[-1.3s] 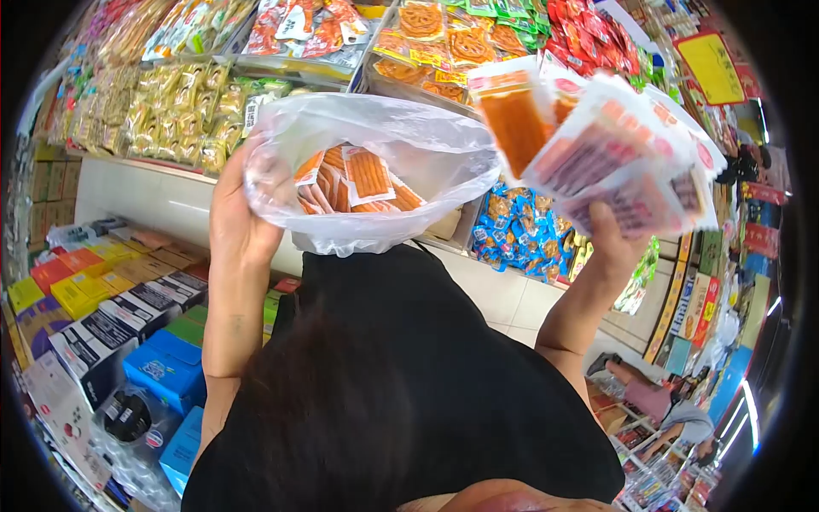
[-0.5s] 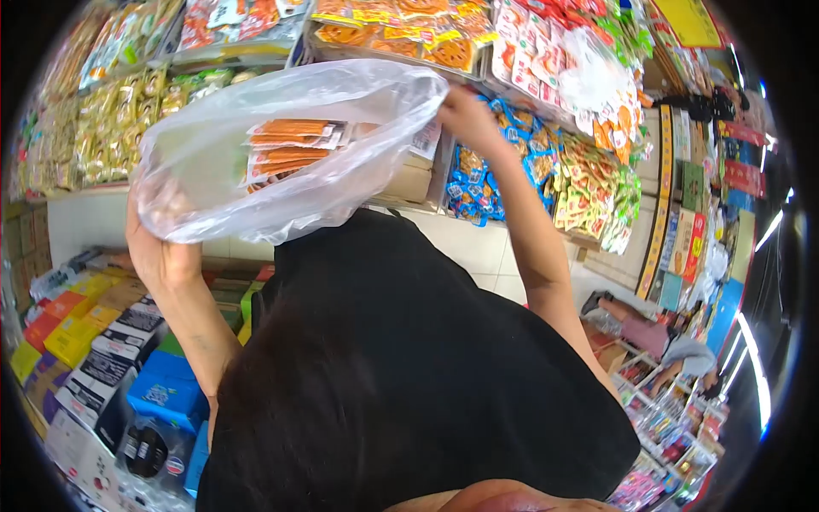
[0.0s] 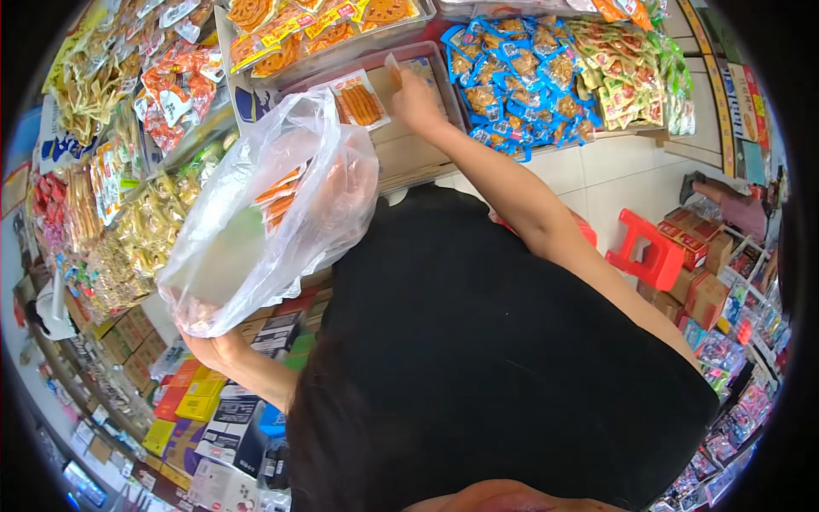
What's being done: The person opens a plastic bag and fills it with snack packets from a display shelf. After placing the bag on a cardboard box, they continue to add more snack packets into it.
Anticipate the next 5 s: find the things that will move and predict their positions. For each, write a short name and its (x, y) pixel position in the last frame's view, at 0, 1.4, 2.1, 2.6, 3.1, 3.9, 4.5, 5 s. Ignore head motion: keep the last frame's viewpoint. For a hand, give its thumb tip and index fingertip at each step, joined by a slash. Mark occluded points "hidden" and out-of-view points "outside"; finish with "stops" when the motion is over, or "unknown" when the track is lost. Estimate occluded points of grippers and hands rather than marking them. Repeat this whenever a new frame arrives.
translucent white plastic bag: (275, 211) (279, 210) (286, 205) (284, 200) (271, 219) (307, 218) (311, 212) (296, 224)
small bunch of orange snack packets: (362, 100) (331, 108) (313, 96) (347, 39) (263, 233) hidden hidden hidden
few orange snack packets: hidden hidden hidden hidden hidden hidden (303, 101) (288, 149)
left hand: (173, 312)/(167, 289) (176, 298)/(171, 277) (178, 295)/(174, 270) (183, 288)/(179, 267) (190, 294)/(186, 275) (239, 318)/(244, 295) (222, 310)/(228, 286) (214, 285)/(221, 279)
right hand: (396, 91)/(397, 64) (323, 99)/(344, 101) (307, 122)/(317, 103) (351, 62)/(353, 37) (282, 228)/(251, 217) (323, 106)/(327, 94) (336, 119)/(330, 104) (294, 176)/(244, 143)

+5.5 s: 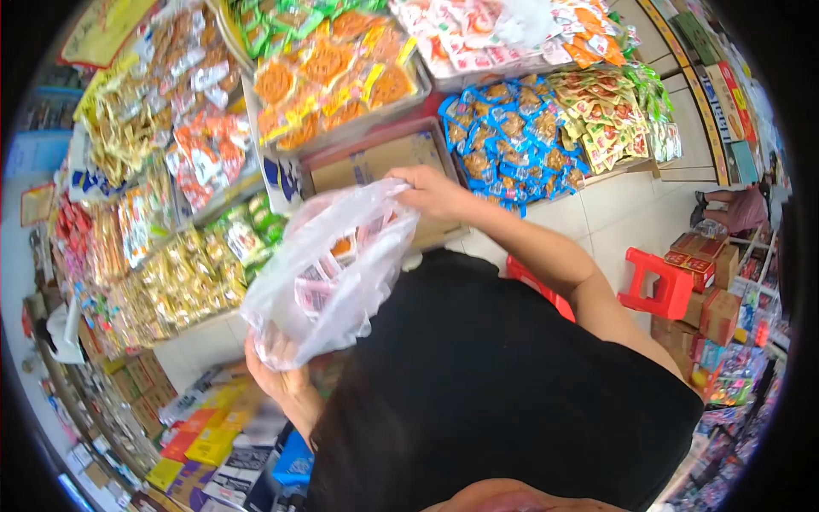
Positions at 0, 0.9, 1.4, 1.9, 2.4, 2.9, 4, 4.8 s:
translucent white plastic bag: (333, 269) (603, 95) (544, 116) (532, 125) (527, 129) (552, 165) (555, 140) (541, 146)
left hand: (244, 331)/(250, 339) (372, 25)/(404, 31) (467, 29)/(478, 33) (448, 70)/(461, 68) (490, 74)/(470, 45) (535, 160)/(542, 145) (527, 189)/(487, 161) (528, 209)/(498, 172)
right hand: (392, 200)/(382, 192) (693, 76)/(688, 58) (616, 103)/(608, 93) (577, 135)/(575, 99) (539, 142)/(540, 99) (550, 141)/(540, 101) (611, 181)/(608, 160) (598, 165)/(588, 151)

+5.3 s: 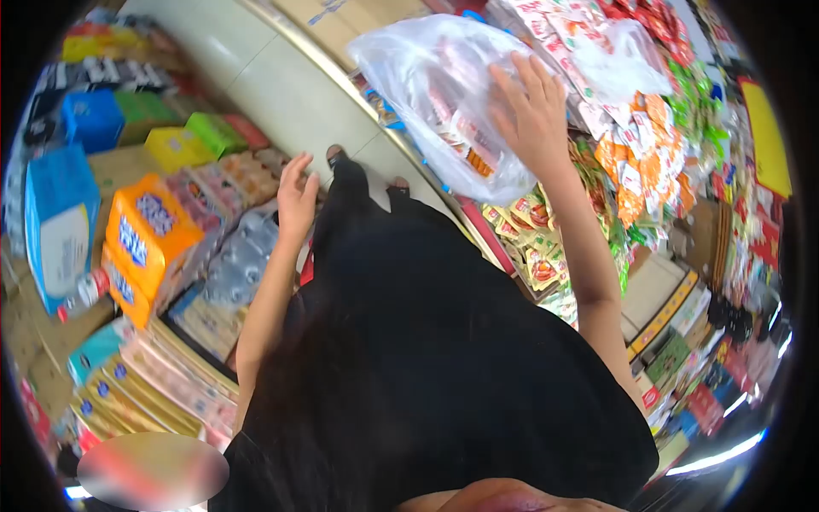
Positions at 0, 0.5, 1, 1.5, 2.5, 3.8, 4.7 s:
translucent white plastic bag: (448, 105) (459, 107) (468, 106) (469, 105) (474, 103) (458, 101) (445, 72)
red plastic stool: (307, 268) (322, 272) (332, 297) hidden hidden hidden hidden
left hand: (316, 177)/(312, 158) (330, 280)/(327, 277) (328, 270)/(327, 265) (325, 270)/(325, 262) (322, 262)/(323, 257) (302, 218)/(302, 213) outside
right hand: (503, 107)/(500, 71) (494, 99)/(497, 69) (497, 98)/(500, 68) (497, 101)/(502, 70) (498, 102)/(506, 70) (494, 97)/(496, 65) (477, 67)/(494, 43)

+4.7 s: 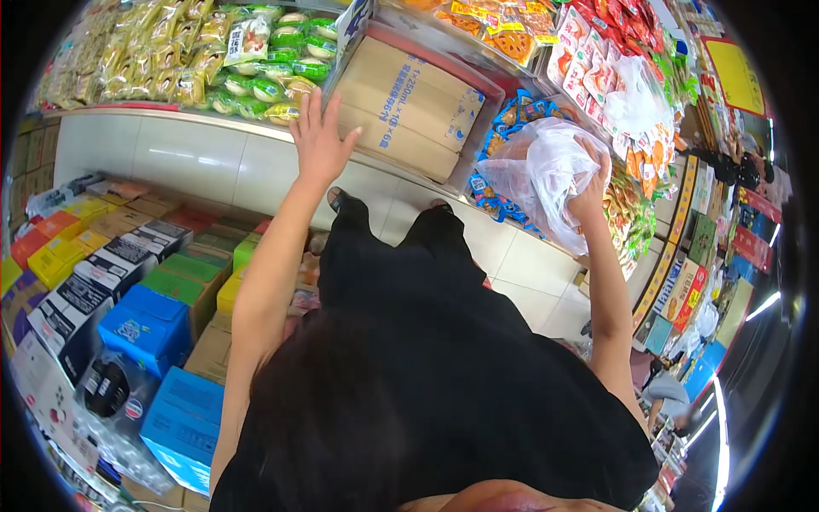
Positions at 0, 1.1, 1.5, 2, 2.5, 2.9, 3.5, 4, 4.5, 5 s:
translucent white plastic bag: (544, 179) (554, 174) (552, 173) (553, 172) (553, 175) (556, 174) (565, 177) stops
right hand: (566, 170)/(571, 145) (568, 180)/(579, 149) (568, 179)/(580, 149) (568, 178)/(579, 149) (566, 178)/(579, 150) (571, 178)/(581, 152) stops

